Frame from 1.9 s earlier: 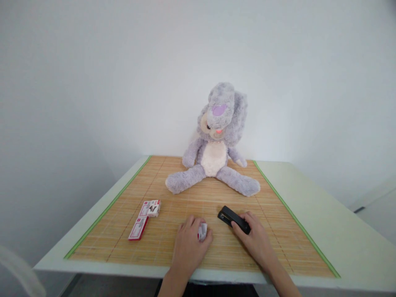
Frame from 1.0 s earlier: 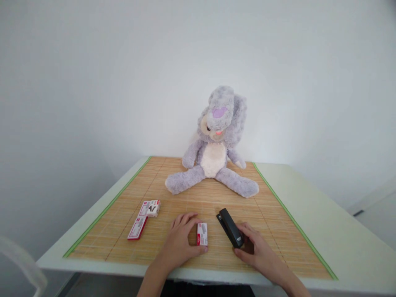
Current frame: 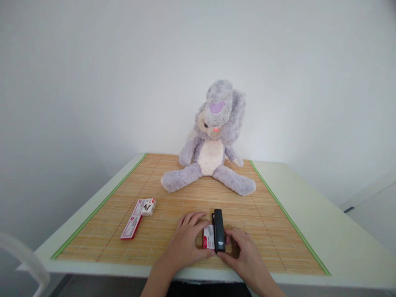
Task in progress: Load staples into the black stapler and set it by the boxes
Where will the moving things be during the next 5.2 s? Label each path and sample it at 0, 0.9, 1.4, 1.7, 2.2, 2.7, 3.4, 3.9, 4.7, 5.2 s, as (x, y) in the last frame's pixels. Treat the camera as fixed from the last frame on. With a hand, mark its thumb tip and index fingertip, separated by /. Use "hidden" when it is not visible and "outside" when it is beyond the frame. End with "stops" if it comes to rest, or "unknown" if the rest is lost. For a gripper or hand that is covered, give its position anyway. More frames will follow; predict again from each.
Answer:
red-bordered staple box: (139, 207) (139, 207) (139, 207) (139, 207) (137, 210) (186, 226) (209, 235) (211, 234) (211, 239) (211, 239)
left hand: (213, 258)/(214, 226) (210, 257)/(214, 226) (177, 226)/(178, 213) (135, 225)/(128, 219) (142, 211)/(135, 206) (188, 233)/(183, 215) (210, 245)/(208, 231) (210, 241)/(210, 237) (168, 226)/(162, 212) (143, 227)/(131, 218)

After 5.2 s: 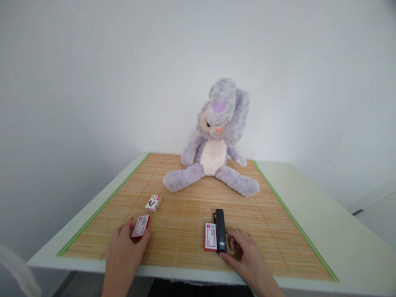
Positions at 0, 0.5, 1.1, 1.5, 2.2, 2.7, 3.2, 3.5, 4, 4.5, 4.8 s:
red-bordered staple box: (140, 226) (203, 233) (208, 235) stops
small white box with black picture: (153, 203) (153, 203) (153, 203) (153, 203) (153, 203) (153, 203) (153, 203) (153, 203) (158, 203) (195, 207) (208, 212)
left hand: (145, 226)/(134, 217) (205, 242)/(198, 219) (206, 236)/(205, 229) (210, 236)/(211, 231) (207, 237)/(208, 227) (209, 237)/(211, 229) (210, 236)/(213, 232) (196, 232)/(198, 222) (156, 203)/(154, 200) (193, 203)/(191, 206) (205, 208)/(205, 209)
right hand: (223, 253)/(223, 236) (223, 254)/(224, 240) (223, 255)/(225, 243) (222, 254)/(222, 237) (223, 253)/(221, 233) (224, 253)/(222, 234) (223, 253)/(222, 235) (223, 253)/(222, 236) (223, 253)/(223, 235) (222, 254)/(223, 225) (219, 253)/(222, 232)

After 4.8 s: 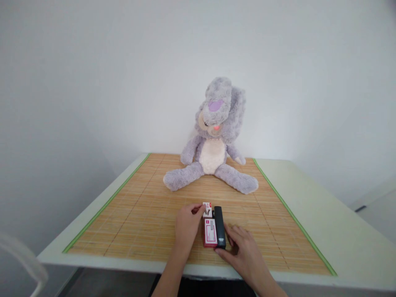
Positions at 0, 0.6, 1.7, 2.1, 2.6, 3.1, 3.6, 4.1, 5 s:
black stapler: (219, 227) (219, 227) (226, 226) (261, 225) (271, 226) stops
red-bordered staple box: (210, 231) (210, 231) (218, 230) (256, 231) (263, 230) stops
small white box with black picture: (207, 210) (209, 211) (214, 212) (246, 212) (253, 212) stops
left hand: (205, 205)/(205, 207) (203, 208)/(205, 210) (220, 237)/(211, 214) (261, 243)/(240, 214) (253, 241)/(243, 209) (257, 239)/(256, 214) (243, 231)/(241, 211) (204, 220)/(201, 203) (204, 220)/(201, 202)
right hand: (218, 249)/(221, 228) (219, 248)/(221, 226) (226, 249)/(224, 223) (265, 248)/(259, 224) (275, 249)/(274, 221) (272, 248)/(268, 223) (283, 244)/(282, 221) (215, 224)/(213, 204) (215, 219)/(218, 203)

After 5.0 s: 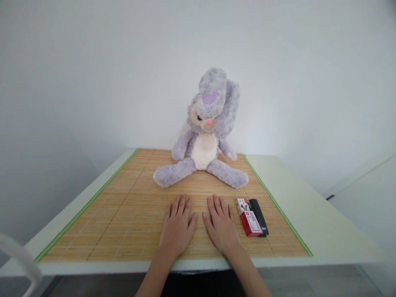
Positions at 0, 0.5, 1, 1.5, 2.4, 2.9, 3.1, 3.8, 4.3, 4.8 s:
left hand: (196, 215)/(193, 198) (196, 215)/(194, 199) (196, 215)/(193, 199) (196, 215)/(194, 199) (197, 215)/(191, 197) (197, 215)/(191, 197) (197, 215)/(191, 198) (197, 218)/(192, 200) (196, 217)/(191, 201) (250, 231)/(237, 209)

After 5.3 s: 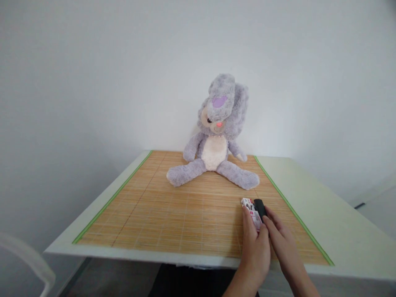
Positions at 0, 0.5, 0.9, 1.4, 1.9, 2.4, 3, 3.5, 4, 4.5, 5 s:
black stapler: (262, 214) (225, 213) (222, 212) (236, 209) (236, 209) (235, 208) (235, 209) (234, 208) (220, 212) (215, 211) (224, 212)
white staple box with red corner: (262, 235) (262, 235) (262, 235) (262, 235) (262, 235) (262, 235) (212, 221) (217, 224) (218, 232) stops
red-bordered staple box: hidden hidden hidden (211, 227) (186, 206) (185, 201) stops
red-bordered staple box: (256, 219) (216, 217) (212, 216) (212, 216) (186, 199) (184, 221) (179, 220) stops
small white box with black picture: (247, 205) (214, 202) (211, 201) (209, 200) (209, 200) (209, 200) (210, 196) (212, 193) stops
left hand: (265, 225)/(246, 206) (216, 213)/(211, 203) (214, 219)/(208, 203) (214, 223)/(205, 208) (188, 203)/(184, 196) (185, 227)/(183, 220) (211, 210)/(213, 204) (216, 229)/(221, 213) (219, 234)/(217, 217) (220, 240)/(214, 218) (218, 239)/(212, 215)
right hand: (264, 217)/(263, 206) (225, 212)/(225, 200) (221, 209)/(225, 197) (236, 208)/(239, 198) (236, 207)/(240, 198) (236, 207)/(239, 198) (236, 207)/(238, 199) (234, 209)/(236, 206) (222, 215)/(220, 207) (208, 215)/(206, 208) (245, 206)/(244, 197)

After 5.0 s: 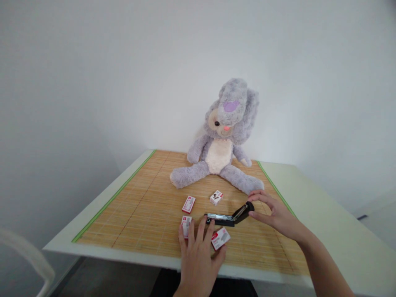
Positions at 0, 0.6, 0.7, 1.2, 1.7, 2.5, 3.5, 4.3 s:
left hand: (221, 246)/(217, 221) (209, 243)/(211, 221) (207, 244)/(211, 225) (209, 242)/(213, 230) (209, 242)/(215, 229) (203, 242)/(205, 233) (210, 248)/(209, 228) (208, 248)/(209, 226)
right hand: (252, 213)/(250, 203) (265, 224)/(260, 210) (272, 223)/(269, 210) (232, 240)/(226, 242) (230, 240)/(225, 243) (235, 236)/(239, 250) (216, 213)/(214, 222) (208, 213)/(208, 216)

